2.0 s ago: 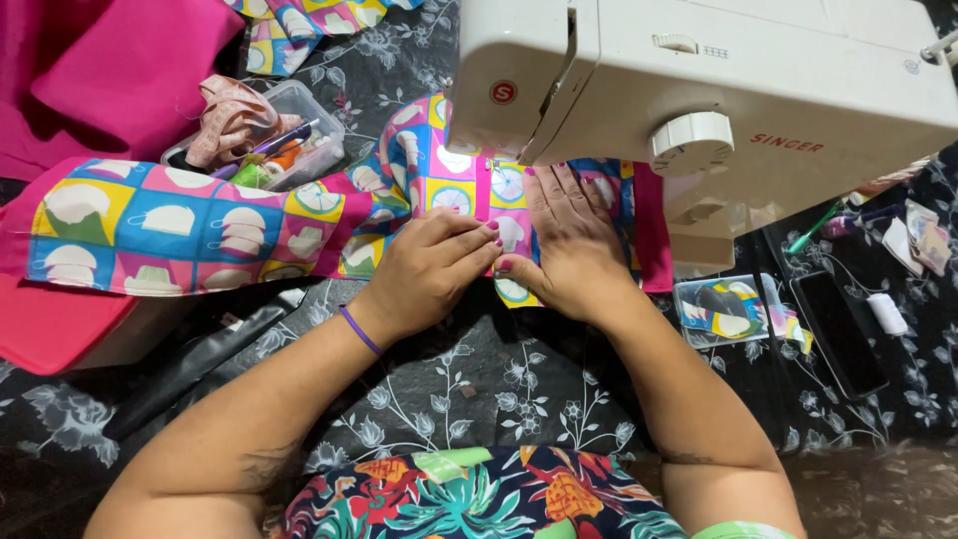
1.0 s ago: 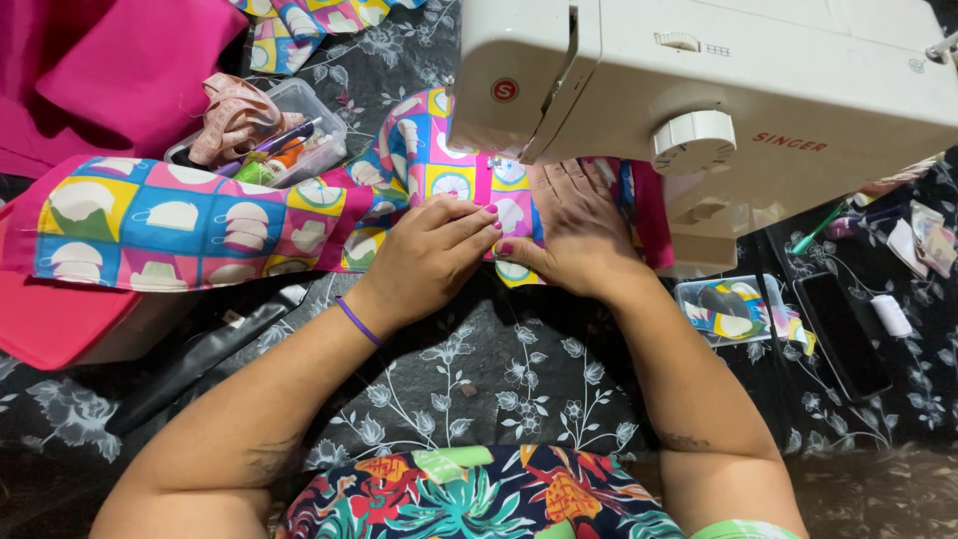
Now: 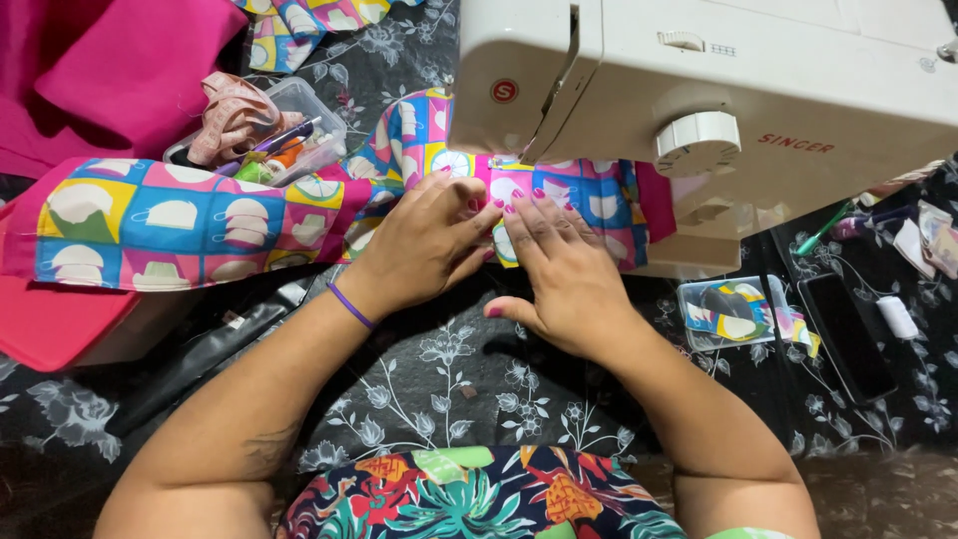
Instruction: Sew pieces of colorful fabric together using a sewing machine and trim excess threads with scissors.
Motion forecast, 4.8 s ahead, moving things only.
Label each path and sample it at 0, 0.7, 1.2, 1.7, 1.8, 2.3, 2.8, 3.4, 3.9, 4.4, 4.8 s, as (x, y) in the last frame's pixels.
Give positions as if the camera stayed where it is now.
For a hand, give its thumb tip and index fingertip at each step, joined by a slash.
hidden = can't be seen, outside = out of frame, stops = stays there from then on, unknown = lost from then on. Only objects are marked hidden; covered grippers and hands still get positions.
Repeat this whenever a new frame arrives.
colorful patterned fabric piece with pink trim: (344, 210) (340, 206) (338, 198) (332, 192) (332, 192) (329, 195) (333, 198) (343, 201) (345, 196) (340, 194) (337, 192)
left hand: (496, 245)/(501, 204) (490, 253)/(498, 204) (483, 250)/(490, 185) (477, 254)/(481, 174) (476, 253)/(482, 174) (488, 202)/(485, 189) (469, 194)/(452, 204) (483, 210)/(490, 209) (485, 200)/(452, 207) (470, 202)/(467, 203) (483, 202)/(486, 195)
right hand: (483, 312)/(508, 214) (491, 307)/(512, 205) (493, 288)/(514, 186) (492, 280)/(515, 180) (493, 280)/(514, 180) (582, 200)/(572, 189) (610, 236)/(600, 219) (615, 253)/(619, 223) (608, 176)/(608, 168) (596, 209)/(590, 212) (602, 210)/(600, 211)

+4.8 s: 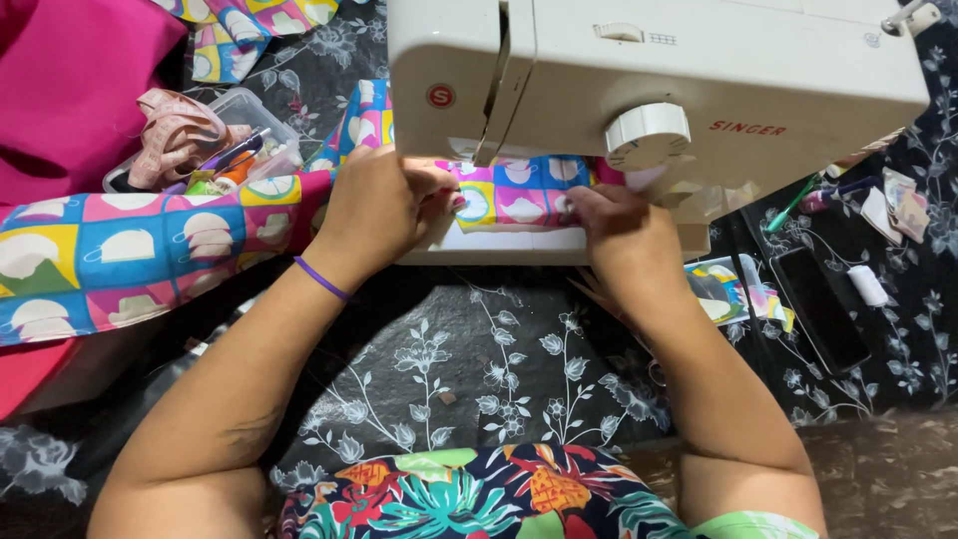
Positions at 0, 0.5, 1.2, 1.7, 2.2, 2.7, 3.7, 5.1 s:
left hand: (448, 201)/(451, 193) (446, 180)/(442, 179) (460, 184)/(446, 183) (464, 187)/(445, 189) (450, 172)/(432, 197) (447, 185)/(426, 196) (459, 185)/(445, 187) (442, 194)/(435, 204)
right hand: (571, 200)/(569, 201) (588, 191)/(585, 190) (589, 185)/(592, 183) (526, 224)/(532, 215) (458, 262)/(466, 207) (452, 269)/(456, 206) (524, 237)/(525, 229) (579, 183)/(588, 176)

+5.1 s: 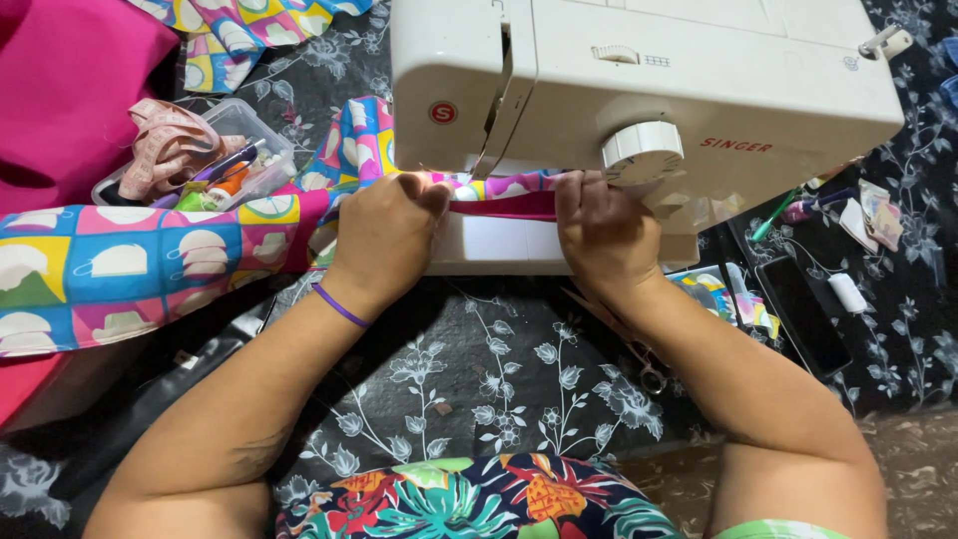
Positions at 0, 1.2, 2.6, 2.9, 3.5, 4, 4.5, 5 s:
left hand: (436, 198)/(428, 207) (449, 208)/(451, 199) (426, 197)/(422, 215) (428, 192)/(423, 213) (484, 232)/(496, 219) (534, 183)/(529, 180) (508, 172)/(515, 176) (558, 185)/(532, 191)
right hand: (569, 187)/(578, 181) (585, 227)/(578, 219) (584, 224)/(583, 226) (586, 242)/(575, 230) (547, 262)/(553, 227) (547, 262)/(574, 217) (547, 268)/(574, 211) (544, 267)/(577, 207)

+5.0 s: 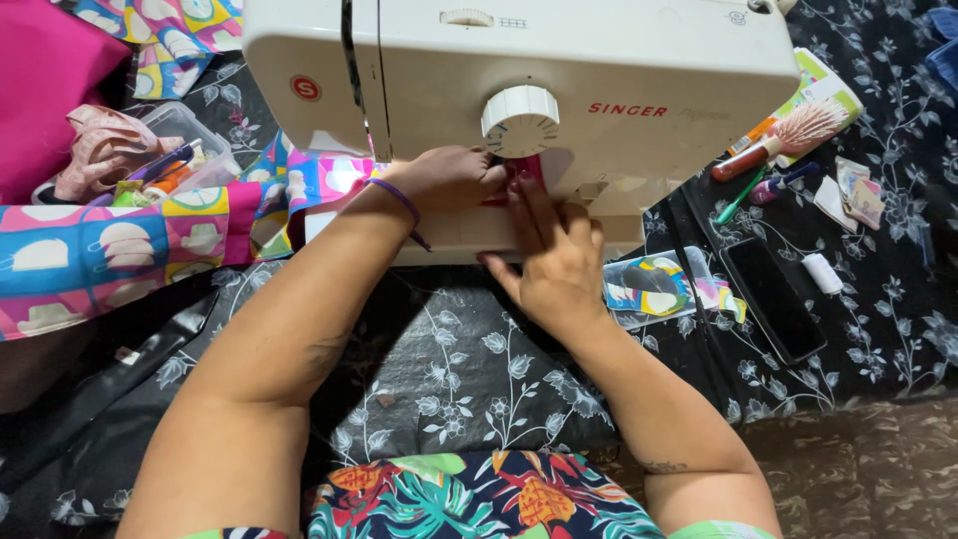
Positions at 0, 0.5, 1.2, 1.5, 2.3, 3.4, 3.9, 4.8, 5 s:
colorful patterned fabric piece with pink trim: (254, 211) (256, 211) (261, 218) (262, 218) (264, 197) (263, 187) (260, 187) (228, 187) (223, 188)
left hand: (506, 176)/(485, 184) (508, 174)/(485, 186) (524, 192)/(526, 171) (515, 186)/(525, 171) (535, 172)/(530, 164) (522, 166)/(532, 147) (529, 171)/(527, 154) (370, 183)/(376, 177) (367, 179)/(361, 169)
right hand: (487, 255)/(512, 194) (486, 256)/(519, 200) (490, 261)/(524, 209) (491, 262)/(524, 222) (518, 219)/(530, 191) (516, 180)/(517, 188) (518, 186)/(517, 186) (522, 211)/(515, 194) (525, 214)/(511, 194)

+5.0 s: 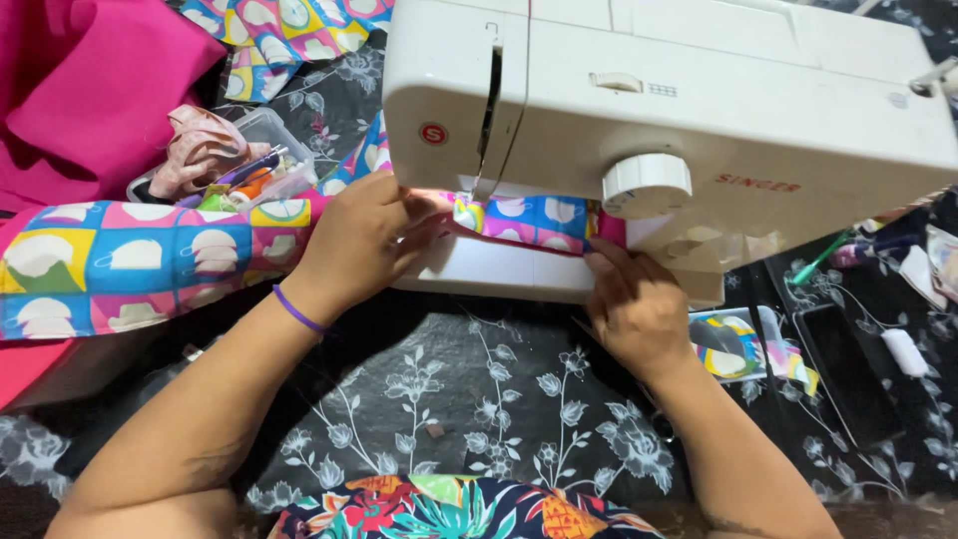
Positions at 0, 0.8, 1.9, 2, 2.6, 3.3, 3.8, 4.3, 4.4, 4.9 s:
colorful patterned fabric piece with pink trim: (302, 225) (288, 221) (314, 219) (314, 219) (318, 222) (325, 216) (327, 213) (328, 211) stops
left hand: (443, 227)/(439, 217) (431, 221)/(434, 219) (432, 221)/(436, 220) (429, 223)/(433, 221) (445, 262)/(462, 230) (446, 253)/(465, 215) (444, 254)/(465, 210) (447, 253)/(461, 205) (449, 254)/(460, 204) (452, 254)/(463, 196)
right hand: (599, 279)/(587, 256) (573, 304)/(584, 248) (572, 301)/(592, 247) (571, 302)/(592, 249) (560, 309)/(606, 245) (556, 302)/(608, 242) (554, 301)/(609, 235) (558, 302)/(614, 227) (559, 301)/(617, 224) (561, 300)/(619, 215)

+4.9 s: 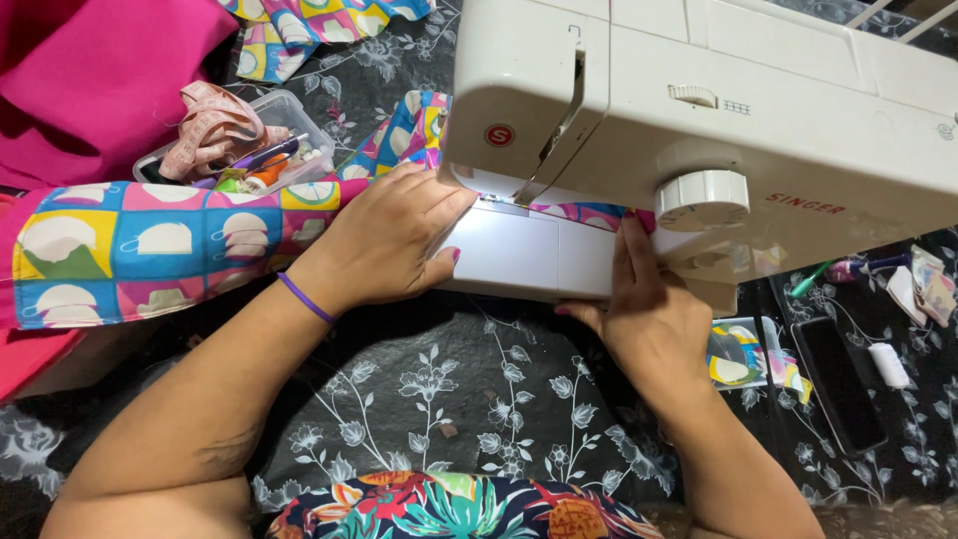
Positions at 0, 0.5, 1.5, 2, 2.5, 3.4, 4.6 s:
colorful patterned fabric piece with pink trim: (329, 205) (331, 202) (332, 188) (333, 184) (340, 168) (331, 145) (372, 139)
left hand: (456, 261)/(470, 201) (459, 257)/(468, 196) (464, 238)/(472, 178) (464, 235)/(474, 175) (459, 228)/(459, 175) (454, 144)/(417, 71) (571, 251)/(577, 178)
right hand: (562, 310)/(627, 228) (561, 308)/(629, 217) (685, 267)/(712, 255) (666, 262)/(678, 256) (577, 153)/(585, 168) (586, 166)/(577, 145) (572, 139)/(574, 149)

